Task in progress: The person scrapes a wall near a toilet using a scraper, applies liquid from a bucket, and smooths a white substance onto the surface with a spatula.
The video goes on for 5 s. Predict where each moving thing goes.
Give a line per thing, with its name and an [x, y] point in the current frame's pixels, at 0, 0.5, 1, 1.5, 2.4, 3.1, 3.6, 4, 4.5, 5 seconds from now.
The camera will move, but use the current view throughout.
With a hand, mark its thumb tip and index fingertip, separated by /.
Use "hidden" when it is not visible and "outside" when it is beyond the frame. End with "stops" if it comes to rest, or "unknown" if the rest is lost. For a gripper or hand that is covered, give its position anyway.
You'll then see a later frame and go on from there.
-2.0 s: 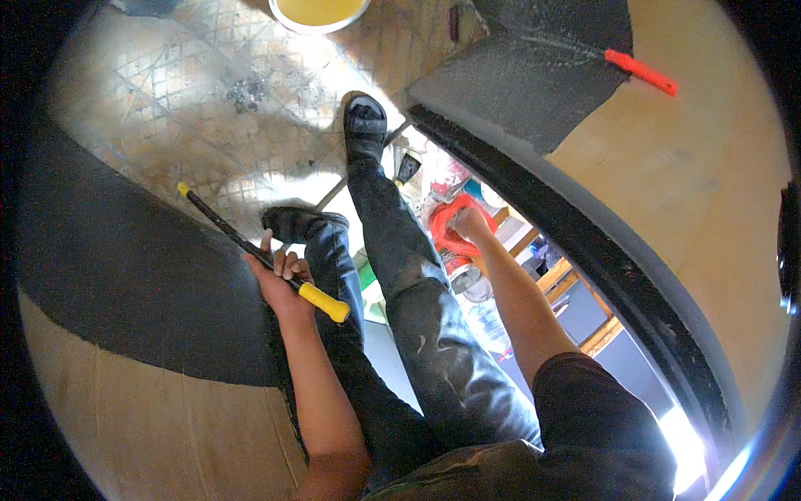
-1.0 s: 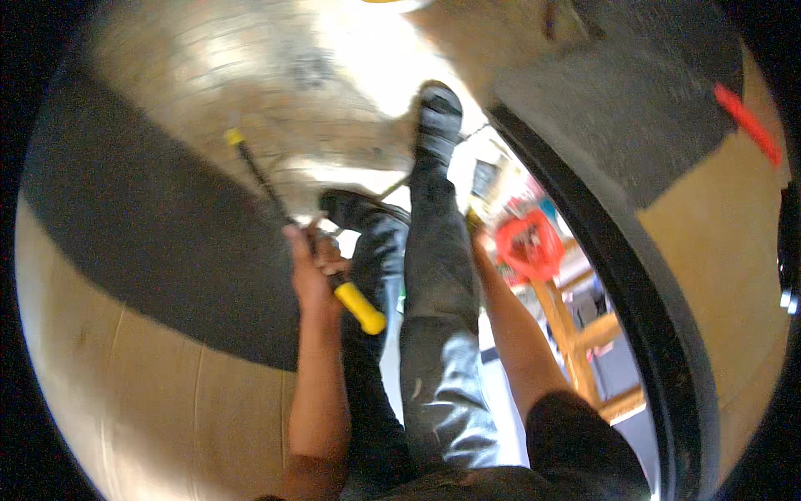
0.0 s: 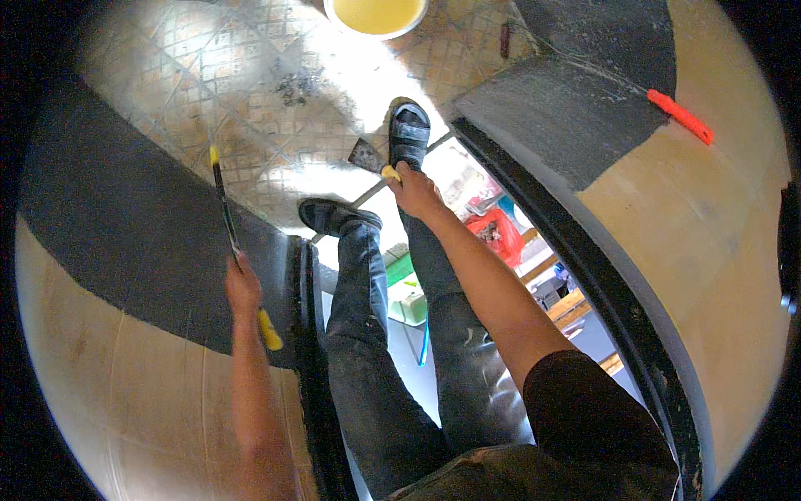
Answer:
long black tool with yellow grip: [230, 228] [262, 273] [268, 279] stops
metal scraper with yellow handle: [380, 167] [394, 171] [333, 197] [243, 111] [239, 112] [233, 90] [239, 97] [238, 96] [222, 105] [240, 147]
wide red plastic spatula: [481, 199] [481, 199] [481, 199] [484, 197] [379, 108] [373, 86] [304, 78] [280, 82] [282, 80] [274, 62]
left hand: [242, 253]/[242, 259] [269, 295]/[259, 293] [357, 204]/[364, 206] [243, 135]/[240, 140] [237, 118]/[225, 121] [230, 97]/[219, 97] [233, 105]/[223, 102] [234, 106]/[222, 105] [216, 121]/[201, 120] [239, 156]/[231, 161]
right hand: [391, 178]/[401, 171] [403, 185]/[414, 182] [379, 216]/[374, 202] [474, 196]/[474, 196] [410, 81]/[411, 76] [381, 67]/[396, 54] [313, 61]/[324, 44] [288, 58]/[293, 44] [303, 41]/[301, 39] [272, 33]/[266, 26]

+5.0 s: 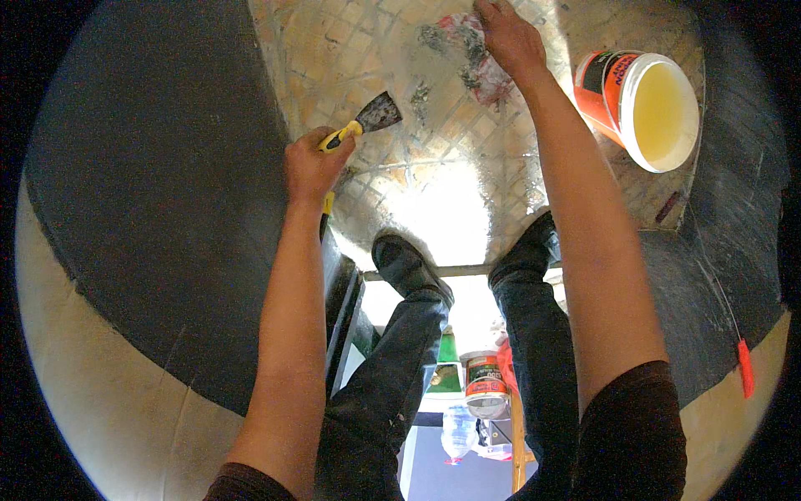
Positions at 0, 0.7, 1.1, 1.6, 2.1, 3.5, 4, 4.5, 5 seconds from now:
metal scraper with yellow handle: [358, 125] [389, 133] [319, 118] [345, 109] [315, 146] [371, 211] [372, 195] [368, 209] [392, 262]
wide red plastic spatula: [471, 58] [430, 100] [445, 60] [393, 89] [548, 103] [537, 374] [548, 366] [581, 365] [551, 289]
left hand: [352, 137]/[336, 134] [374, 147]/[358, 140] [313, 129]/[298, 130] [340, 115]/[321, 110] [294, 177]/[284, 185] [351, 222]/[352, 228] [350, 207]/[348, 215] [352, 243]/[360, 252] [385, 308]/[394, 290]
right hand: [485, 23]/[480, 9] [445, 65]/[441, 54] [456, 25]/[456, 16] [411, 44]/[412, 30] [603, 81]/[588, 73] [557, 379]/[556, 377] [565, 375]/[564, 380] [596, 378]/[600, 380] [558, 333]/[556, 325]

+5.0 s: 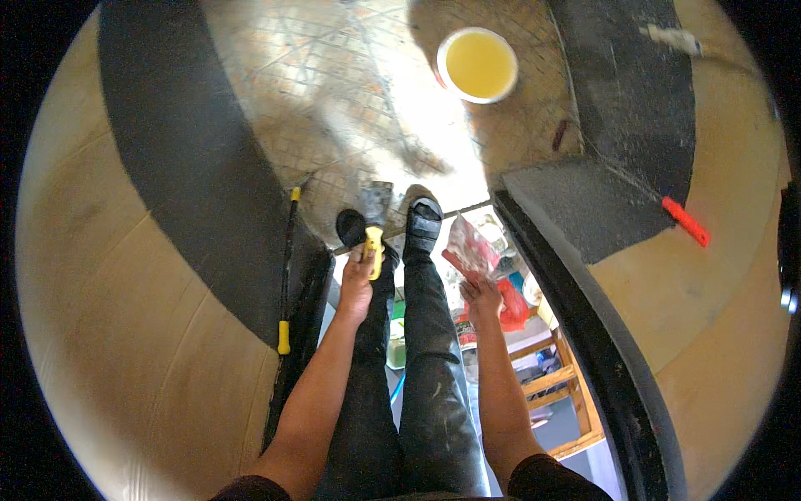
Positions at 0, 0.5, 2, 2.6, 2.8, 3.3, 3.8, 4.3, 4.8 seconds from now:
metal scraper with yellow handle: [374, 227] [360, 190] [424, 300] [462, 313] [447, 325] [452, 332] [459, 341] [450, 337] [450, 325]
wide red plastic spatula: [471, 249] [336, 196] [304, 263] [303, 270] [309, 263] [343, 269] [345, 274] [334, 273] [325, 279]
left hand: [372, 251]/[374, 245] [360, 225]/[366, 216] [298, 280]/[265, 248] [293, 289]/[295, 292] [300, 287]/[281, 272] [339, 304]/[297, 270] [340, 305]/[295, 277] [329, 306]/[285, 283] [324, 308]/[289, 288]
right hand: [480, 280]/[479, 277] [393, 231]/[398, 228] [430, 325]/[443, 302] [457, 334]/[469, 310] [448, 350]/[458, 322] [453, 360]/[465, 331] [459, 363]/[468, 335] [455, 361]/[460, 331] [458, 349]/[460, 322]

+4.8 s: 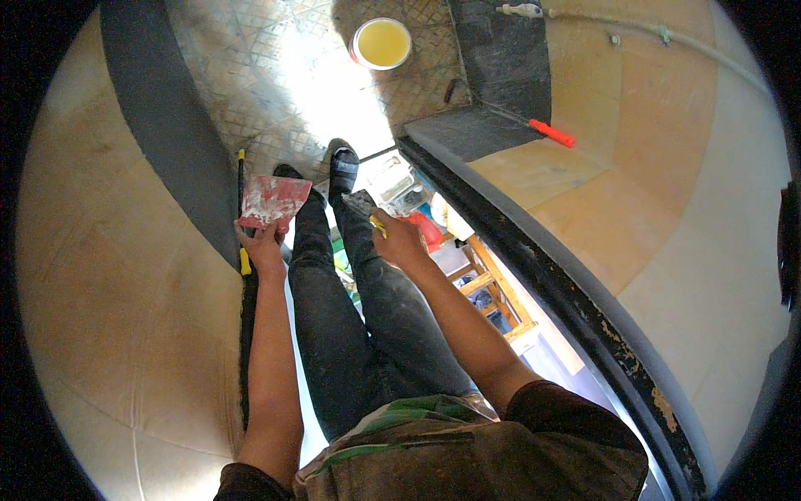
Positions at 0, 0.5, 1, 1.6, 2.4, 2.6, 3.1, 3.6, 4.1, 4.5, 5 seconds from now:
metal scraper with yellow handle: [369, 215] [403, 191] [456, 137] [456, 188] [450, 184] [445, 184] [448, 181] [442, 175] [439, 171] [440, 167] [428, 160]
wide red plastic spatula: [273, 203] [273, 202] [284, 198] [299, 200] [303, 201] stops
left hand: [274, 223]/[244, 218] [274, 225]/[240, 219] [287, 220]/[257, 215] [296, 221]/[275, 213] [297, 220]/[278, 215] stops
right hand: [378, 232]/[377, 213] [404, 208]/[402, 193] [469, 147]/[472, 147] [469, 198]/[466, 194] [457, 190]/[465, 189] [452, 188]/[465, 187] [456, 185]/[468, 183] [451, 176]/[461, 176] [447, 172]/[458, 172] [445, 167]/[456, 165] [431, 161]/[442, 156]

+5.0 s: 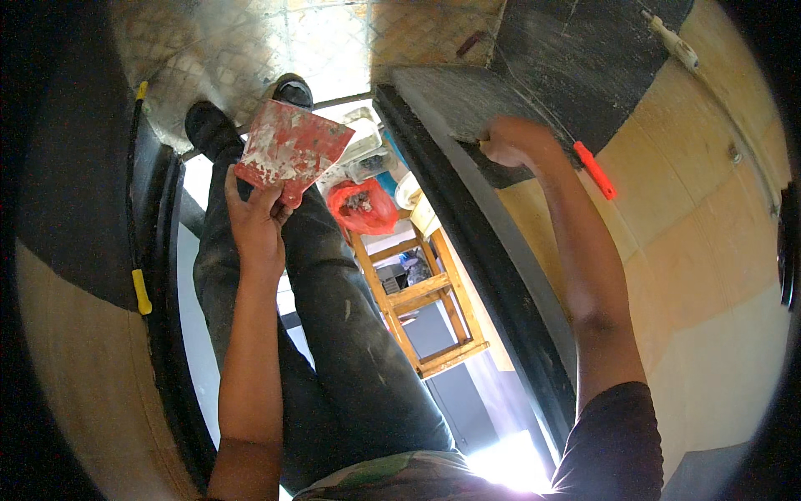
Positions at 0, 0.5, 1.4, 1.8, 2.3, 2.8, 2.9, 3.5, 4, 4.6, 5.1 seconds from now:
metal scraper with yellow handle: [479, 143] [469, 128] [455, 109] [441, 101] [435, 89] [431, 84] [419, 86] [421, 73] [381, 49] [325, 23] [347, 28]
wide red plastic spatula: [292, 150] [294, 152] [294, 153] [296, 157] [291, 156] [289, 154] [286, 159] [286, 150] [279, 153] [243, 166] [258, 161]
left hand: [277, 183]/[238, 168] [281, 184]/[243, 170] [282, 185]/[246, 172] [283, 187]/[243, 175] [281, 188]/[238, 177] [276, 186]/[232, 177] [273, 187]/[230, 178] [270, 189]/[226, 176] [269, 193]/[224, 174] [251, 202]/[205, 200] [261, 195]/[211, 185]
right hand: [490, 147]/[496, 145] [482, 134]/[483, 131] [464, 113]/[474, 111] [449, 105]/[456, 102] [442, 95]/[449, 89] [431, 87]/[435, 76] [429, 88]/[432, 77] [415, 79]/[421, 66] [393, 66]/[399, 65] [317, 45]/[322, 25] [340, 46]/[342, 33]

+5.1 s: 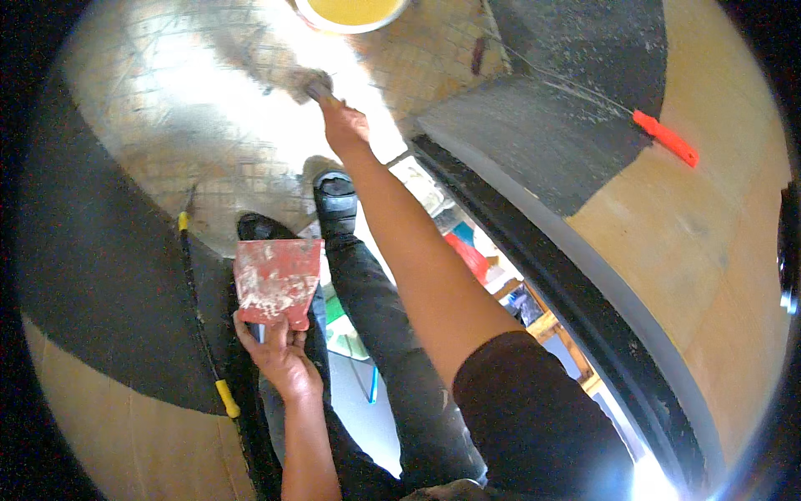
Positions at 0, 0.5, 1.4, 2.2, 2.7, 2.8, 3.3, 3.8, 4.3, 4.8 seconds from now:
metal scraper with yellow handle: [325, 98] [366, 137] [426, 209] [241, 71] [221, 120] [211, 124] [197, 121] [224, 91] [192, 120] [216, 93]
wide red plastic spatula: [275, 282] [287, 274] [237, 280] [144, 141] [171, 135] [163, 141] [148, 135] [156, 152] [155, 154] [152, 117]
left hand: [281, 318]/[244, 312] [300, 308]/[257, 305] [248, 310]/[185, 310] [131, 154]/[123, 117] [153, 147]/[143, 122] [145, 155]/[134, 132] [138, 147]/[126, 119] [144, 156]/[129, 137] [144, 157]/[132, 136] [151, 117]/[141, 85]
right hand: [329, 119]/[325, 104] [356, 148]/[367, 146] [424, 232]/[441, 203] [260, 70]/[244, 68] [238, 122]/[226, 120] [223, 128]/[211, 129] [215, 125]/[200, 117] [237, 90]/[224, 87] [205, 121]/[196, 119] [235, 100]/[222, 87]

